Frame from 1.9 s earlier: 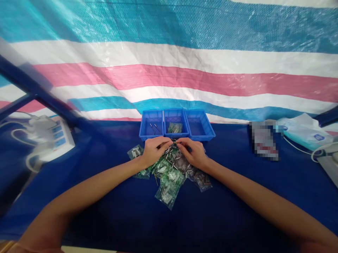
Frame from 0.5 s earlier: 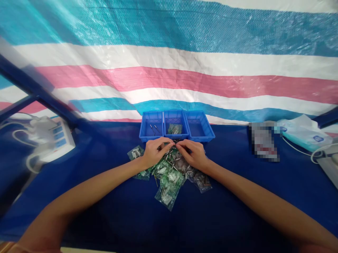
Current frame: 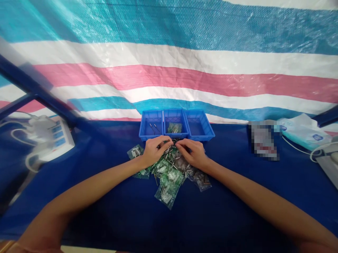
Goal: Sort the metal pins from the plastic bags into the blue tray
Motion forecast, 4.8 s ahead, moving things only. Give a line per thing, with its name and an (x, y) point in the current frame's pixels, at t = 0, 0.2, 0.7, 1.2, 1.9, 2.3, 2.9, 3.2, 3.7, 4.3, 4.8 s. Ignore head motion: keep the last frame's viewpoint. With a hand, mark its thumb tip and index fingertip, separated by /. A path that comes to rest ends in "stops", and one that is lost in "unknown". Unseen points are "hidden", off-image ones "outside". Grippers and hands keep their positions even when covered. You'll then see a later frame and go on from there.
right hand: (177, 146)/(175, 148) (178, 146)/(175, 148) (178, 146)/(175, 148) (178, 146)/(176, 148) (178, 146)/(176, 145) (178, 146)/(176, 146) (180, 145)/(178, 146) stops

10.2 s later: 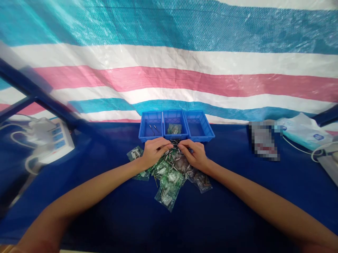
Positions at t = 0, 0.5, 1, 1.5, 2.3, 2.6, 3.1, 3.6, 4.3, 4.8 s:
right hand: (180, 146)/(177, 148) (179, 147)/(175, 146) (178, 147)/(172, 140) (177, 149)/(174, 133) (179, 148)/(175, 133) (184, 145)/(178, 136) (182, 147)/(175, 139) stops

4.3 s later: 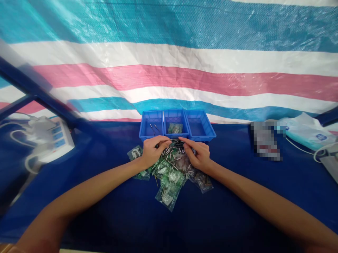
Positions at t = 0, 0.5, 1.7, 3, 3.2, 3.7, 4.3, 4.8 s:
right hand: (186, 145)/(177, 139) (185, 145)/(176, 138) (181, 147)/(173, 138) (184, 145)/(176, 137) (183, 146)/(176, 137) (181, 144)/(177, 143) stops

